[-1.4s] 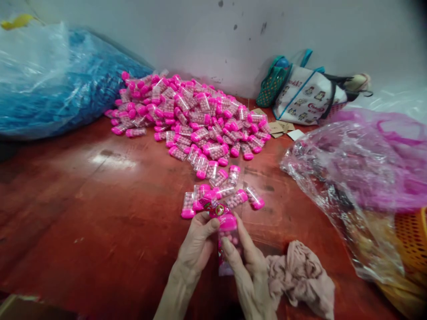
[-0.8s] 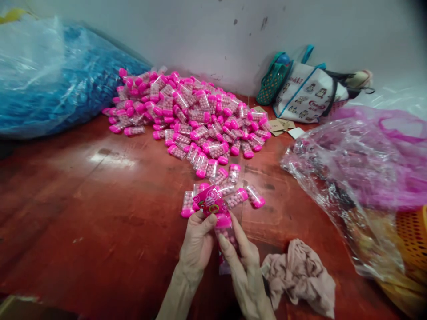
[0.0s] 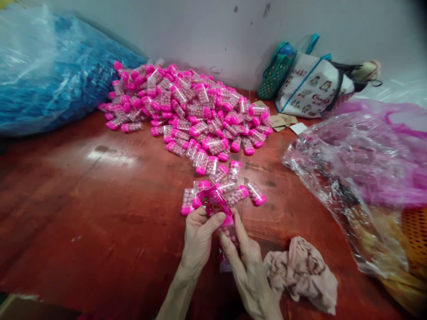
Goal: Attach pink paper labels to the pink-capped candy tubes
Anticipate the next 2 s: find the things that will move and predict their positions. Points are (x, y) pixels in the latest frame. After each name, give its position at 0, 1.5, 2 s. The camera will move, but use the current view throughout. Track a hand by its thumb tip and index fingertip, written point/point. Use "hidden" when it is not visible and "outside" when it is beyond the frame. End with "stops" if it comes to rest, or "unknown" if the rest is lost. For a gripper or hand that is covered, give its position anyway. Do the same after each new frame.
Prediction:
pink-capped candy tube: (227, 228) (230, 229) (228, 241)
pink printed label sleeve: (215, 203) (228, 213) (226, 226)
left hand: (225, 215)/(222, 209) (237, 228)/(242, 229) (230, 249)/(237, 243)
right hand: (228, 238)/(236, 211) (228, 245)/(224, 234) (226, 262)/(218, 255)

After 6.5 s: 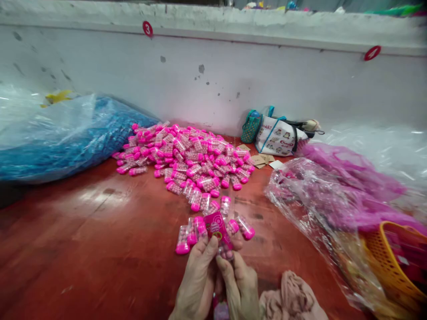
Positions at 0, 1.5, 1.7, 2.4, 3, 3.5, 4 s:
pink printed label sleeve: (221, 308) (221, 308) (221, 308) (234, 288) (230, 255) (236, 254) hidden
crumpled beige cloth: (294, 300) (285, 307) (287, 310) (296, 303) stops
right hand: (221, 258)/(216, 272) (289, 306)/(293, 288) outside/(316, 307) (242, 290)/(245, 281) (235, 254)/(235, 257) (244, 257)/(237, 258) (214, 207)/(215, 205)

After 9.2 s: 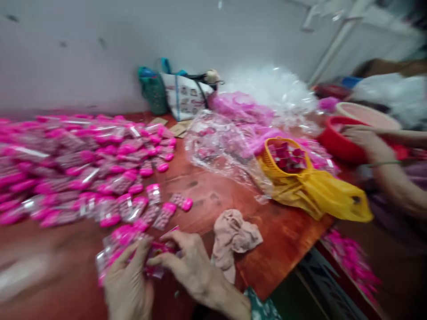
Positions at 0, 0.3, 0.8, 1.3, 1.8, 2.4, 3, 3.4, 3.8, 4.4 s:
pink-capped candy tube: (164, 216) (164, 216) (164, 216) (164, 216) (165, 224) (152, 237) (148, 246) (154, 247) stops
pink printed label sleeve: (159, 250) (145, 250) (153, 243) (94, 259) (96, 247) (106, 252) (104, 247) (115, 247) stops
left hand: (146, 239)/(144, 244) (134, 246)/(129, 247) (159, 242)/(156, 242) (93, 241)/(89, 244) (94, 230)/(88, 232) (102, 235)/(101, 237) (108, 236)/(115, 230) (121, 240)/(121, 230) (115, 241)/(109, 231) (125, 240)/(121, 234)
right hand: (152, 260)/(152, 255) (155, 249)/(163, 272) (168, 242)/(175, 258) (171, 222)/(170, 218) (158, 236)/(155, 231) (144, 249)/(150, 218) (145, 257)/(138, 230) (147, 260)/(148, 234) (143, 265)/(141, 238) (148, 259)/(145, 237)

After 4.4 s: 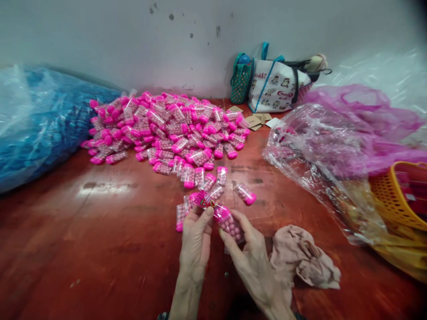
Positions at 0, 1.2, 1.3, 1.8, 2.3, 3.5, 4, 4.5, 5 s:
pink-capped candy tube: (228, 223) (227, 223) (227, 222) (228, 221) (231, 221) (219, 222) hidden hidden hidden
pink printed label sleeve: (206, 204) (208, 202) (208, 203) (214, 203) (221, 204) (216, 216) hidden hidden hidden
crumpled beige cloth: (304, 259) (304, 259) (304, 259) (304, 259) (304, 259) (304, 259) (289, 262) (292, 261) (300, 256)
left hand: (214, 206)/(209, 199) (216, 210)/(216, 203) (217, 210)/(217, 204) (223, 214)/(221, 207) (230, 218)/(230, 215) (219, 230)/(223, 238) unknown
right hand: (228, 231)/(227, 211) (228, 232)/(233, 204) (229, 233)/(234, 204) (229, 232)/(232, 202) (232, 232)/(233, 204) (220, 232)/(215, 214) (302, 252)/(300, 233) (310, 270)/(311, 247) (311, 234)/(308, 244)

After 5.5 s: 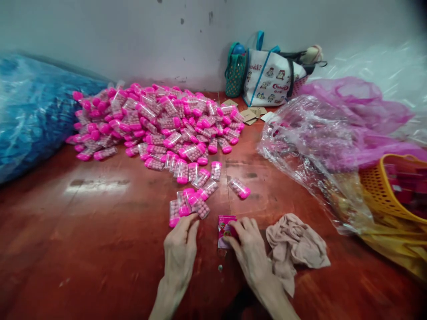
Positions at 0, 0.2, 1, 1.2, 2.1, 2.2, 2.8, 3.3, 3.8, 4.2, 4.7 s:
pink printed label sleeve: (227, 231) (226, 231) (228, 224) (227, 224) (229, 228) (221, 238) (221, 240) (221, 234) (221, 234) (224, 233) (223, 231)
left hand: (198, 224)/(201, 214) (209, 233)/(213, 228) (215, 233)/(220, 231) (214, 232)/(219, 230) (216, 224)/(222, 235) (215, 222)/(218, 234) (220, 223)/(215, 232) (216, 221)/(214, 221) (215, 220)/(213, 228) (217, 219)/(216, 224) (217, 219)/(210, 218)
right hand: (230, 229)/(229, 230) (226, 232)/(225, 236) (227, 230)/(226, 225) (228, 227)/(225, 225) (239, 230)/(233, 238) (225, 247)/(221, 255) (223, 237)/(220, 248) (228, 233)/(224, 243) (228, 232)/(224, 239) (233, 228)/(228, 227) (226, 230)/(226, 227)

